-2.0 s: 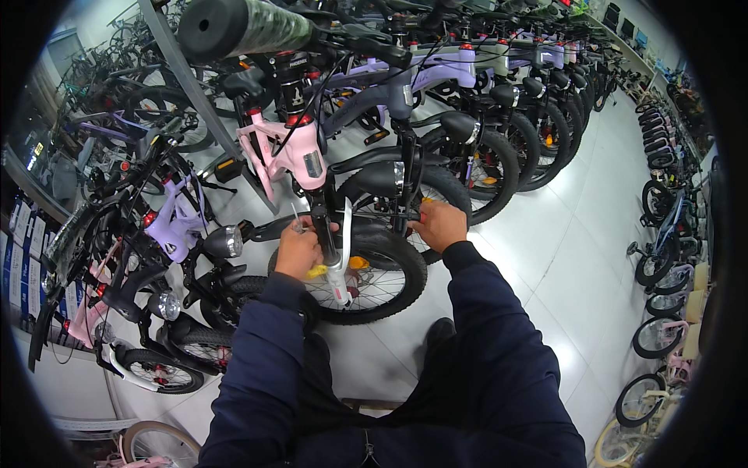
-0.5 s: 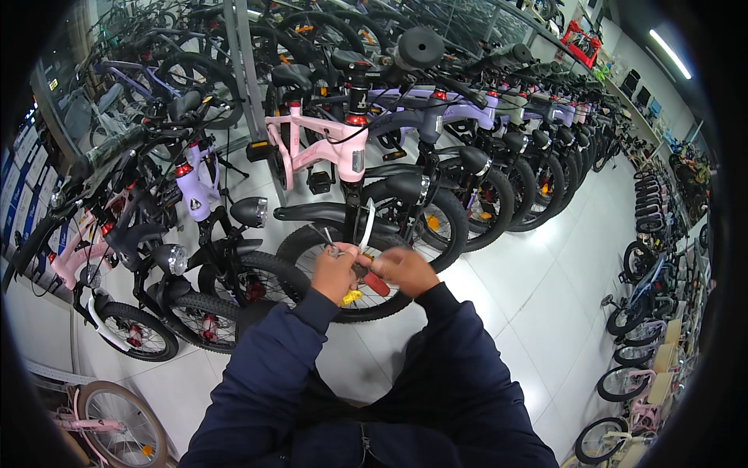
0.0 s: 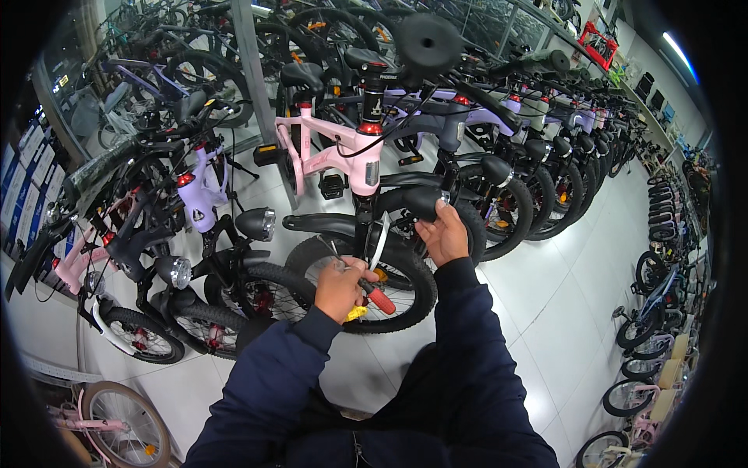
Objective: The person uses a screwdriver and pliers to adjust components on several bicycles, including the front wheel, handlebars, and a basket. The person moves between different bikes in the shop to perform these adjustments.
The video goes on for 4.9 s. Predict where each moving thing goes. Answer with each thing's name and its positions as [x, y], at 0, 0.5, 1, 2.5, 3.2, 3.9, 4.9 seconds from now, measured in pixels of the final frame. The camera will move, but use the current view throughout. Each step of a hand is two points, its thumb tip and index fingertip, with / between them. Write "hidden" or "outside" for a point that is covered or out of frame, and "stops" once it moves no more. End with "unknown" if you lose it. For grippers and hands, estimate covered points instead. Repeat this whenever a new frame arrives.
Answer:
red-handled screwdriver: [366, 288] [368, 283] [369, 269] [348, 280] [346, 283] [347, 284] [336, 289]
yellow T-handle hex key: [355, 310] [355, 306] [360, 297] [422, 258] [419, 256] [420, 249] [418, 256]
silver socket wrench: [341, 266] [340, 261] [336, 254] [318, 251] [323, 252] [324, 252] [312, 250]
left hand: [360, 264]/[361, 267] [359, 259]/[362, 262] [352, 246]/[361, 247] [330, 239]/[344, 245] [335, 241]/[346, 248] [338, 242]/[349, 248] [331, 243]/[336, 247]
right hand: [442, 202]/[434, 200] [432, 217]/[427, 226] [384, 266]/[383, 275] [420, 267]/[431, 266] [404, 253]/[410, 265] [416, 248]/[412, 258] [418, 256]/[417, 238]

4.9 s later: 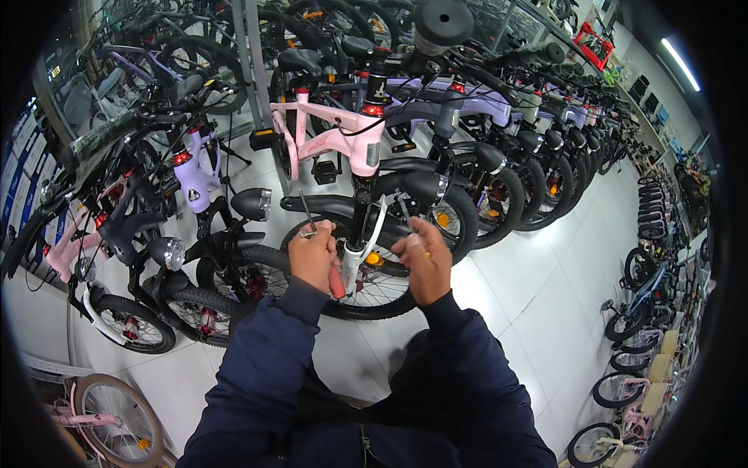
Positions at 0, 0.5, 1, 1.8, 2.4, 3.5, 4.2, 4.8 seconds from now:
red-handled screwdriver: [332, 270] [331, 277] [338, 277] [337, 281] [344, 245] [345, 246] [348, 289] [350, 276]
yellow T-handle hex key: [415, 238] [489, 205] hidden hidden hidden [495, 188] [380, 264] [358, 261]
silver socket wrench: [309, 232] [312, 239] [322, 241] [323, 243] [343, 240] [345, 235] [339, 248] [323, 241]
left hand: [327, 224]/[332, 228] [330, 230]/[330, 229] [340, 234]/[340, 234] [342, 237]/[341, 237] [355, 235]/[353, 234] [354, 231]/[353, 230] [359, 244]/[363, 256] [337, 237]/[343, 234]
right hand: [415, 237]/[413, 220] [486, 203]/[485, 198] unknown

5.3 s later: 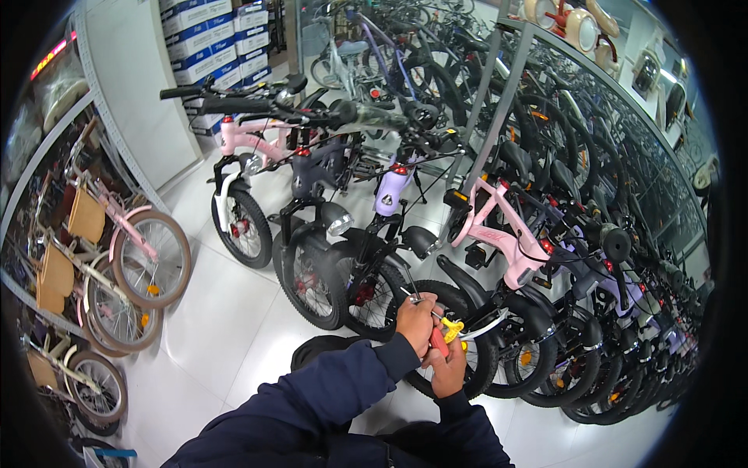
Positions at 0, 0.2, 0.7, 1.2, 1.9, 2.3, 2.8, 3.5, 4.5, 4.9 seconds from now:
red-handled screwdriver: [434, 331] [440, 343] [450, 370] [466, 396] [497, 383] [505, 374] [517, 352] [516, 377] [500, 393] [500, 393]
yellow T-handle hex key: [448, 328] [457, 339] [461, 358] [472, 398] [502, 383] [502, 383] [515, 364] [506, 389] [572, 359] [592, 353]
silver socket wrench: [416, 300] [421, 313] [455, 341] [485, 365] [505, 349] [508, 340] [511, 330] [512, 352] [501, 358] [502, 357]
left hand: [431, 300]/[433, 299] [436, 315]/[440, 311] [460, 334]/[455, 344] [490, 377]/[494, 377] [517, 358]/[518, 357] [509, 349]/[515, 345] [524, 330]/[526, 327] [522, 349]/[524, 352] [511, 358]/[512, 364] [514, 360]/[512, 364]
right hand: [432, 349]/[437, 330] [450, 356]/[444, 343] [397, 432]/[401, 430] [397, 415]/[400, 417] [426, 424]/[426, 424] [459, 421]/[457, 416] [522, 364]/[514, 365] [512, 386]/[511, 387] [568, 363]/[569, 362] [588, 355]/[589, 354]

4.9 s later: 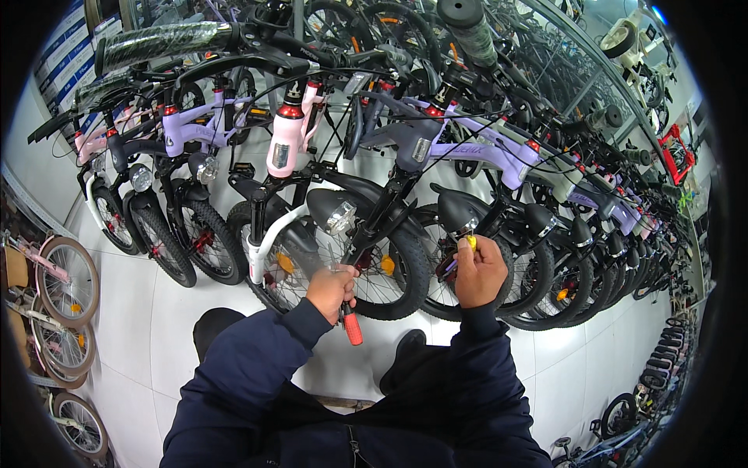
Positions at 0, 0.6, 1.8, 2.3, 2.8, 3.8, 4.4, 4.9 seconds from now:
yellow T-handle hex key: [471, 241] [440, 253] [433, 250] [412, 251] [418, 250] [418, 254] [430, 252] [419, 249]
right hand: [464, 245]/[467, 243] [436, 256]/[444, 248] [420, 245]/[425, 253] [417, 246]/[411, 243] [412, 255]/[424, 244] [406, 264]/[419, 252] [414, 248]/[417, 246] [411, 255]/[424, 245]

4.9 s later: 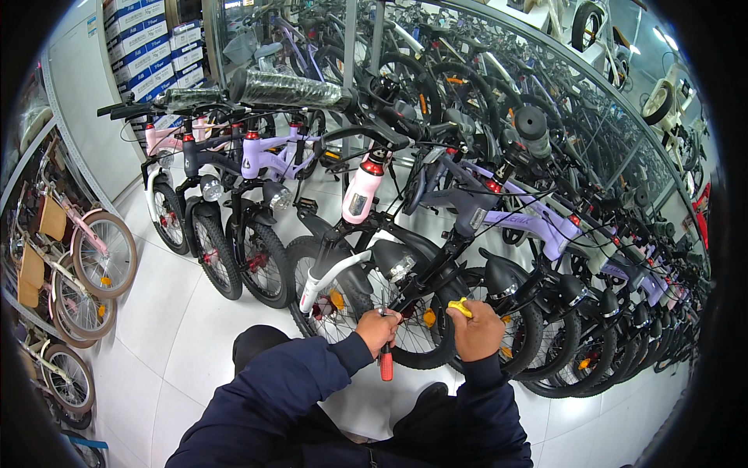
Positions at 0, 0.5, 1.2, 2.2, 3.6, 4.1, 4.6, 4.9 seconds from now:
yellow T-handle hex key: [463, 305] [467, 303] [473, 303] [469, 301] [458, 305] [458, 303] [417, 344] [409, 349]
silver socket wrench: [382, 312] [383, 311] [382, 312] [381, 312] [382, 314] [382, 313] [403, 323] [403, 321]
left hand: [400, 317]/[398, 319] [399, 318]/[399, 318] [398, 319]/[399, 319] [399, 319]/[396, 319] [398, 320]/[399, 320] [398, 320]/[397, 319] [418, 333]/[420, 336] [419, 331]/[420, 331]
right hand: [455, 309]/[467, 302] [455, 308]/[458, 300] [458, 305]/[467, 306] [458, 307]/[467, 295] [449, 311]/[458, 307] [445, 307]/[457, 308] [400, 351]/[409, 346] [422, 334]/[422, 337]

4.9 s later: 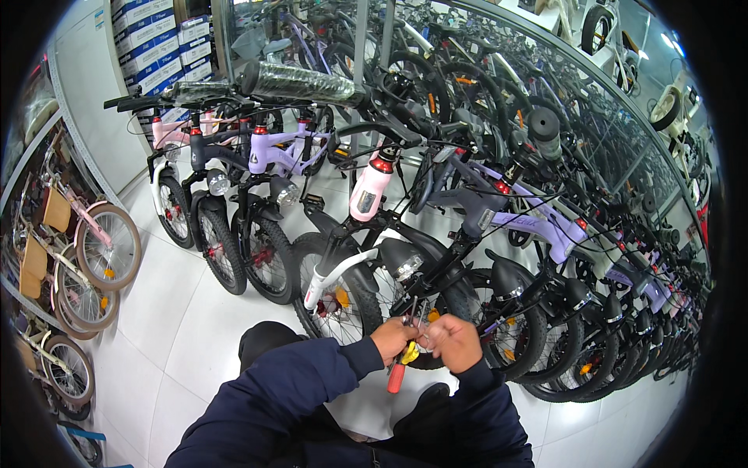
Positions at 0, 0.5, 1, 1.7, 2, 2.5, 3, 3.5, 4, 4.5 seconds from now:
red-handled screwdriver: [400, 362] [411, 335] [415, 329] [421, 324] [415, 325] [403, 342] [406, 348] [403, 344] [399, 338] [394, 348]
yellow T-handle hex key: [413, 349] [408, 325] [413, 343] [413, 348] [411, 355] [402, 354] [402, 349] [396, 346] [393, 338] [394, 348]
silver socket wrench: [408, 321] [392, 301] [401, 309] [400, 317] [401, 321] [390, 324] [401, 327] [400, 320] [402, 318] [423, 323]
left hand: [423, 331]/[425, 331] [411, 299]/[418, 300] [419, 311]/[425, 312] [421, 323]/[424, 324] [417, 329]/[417, 326] [400, 329]/[403, 326] [404, 325]/[410, 319] [399, 322]/[408, 314] [393, 311]/[398, 307] [402, 315]/[403, 318]
right hand: [427, 334]/[427, 337] [413, 339]/[408, 345] [405, 357]/[406, 354] [418, 342]/[423, 328] [413, 343]/[419, 329] [404, 351]/[406, 337] [409, 339]/[406, 342] [410, 333]/[409, 337] [414, 334]/[414, 328] [435, 320]/[434, 320]

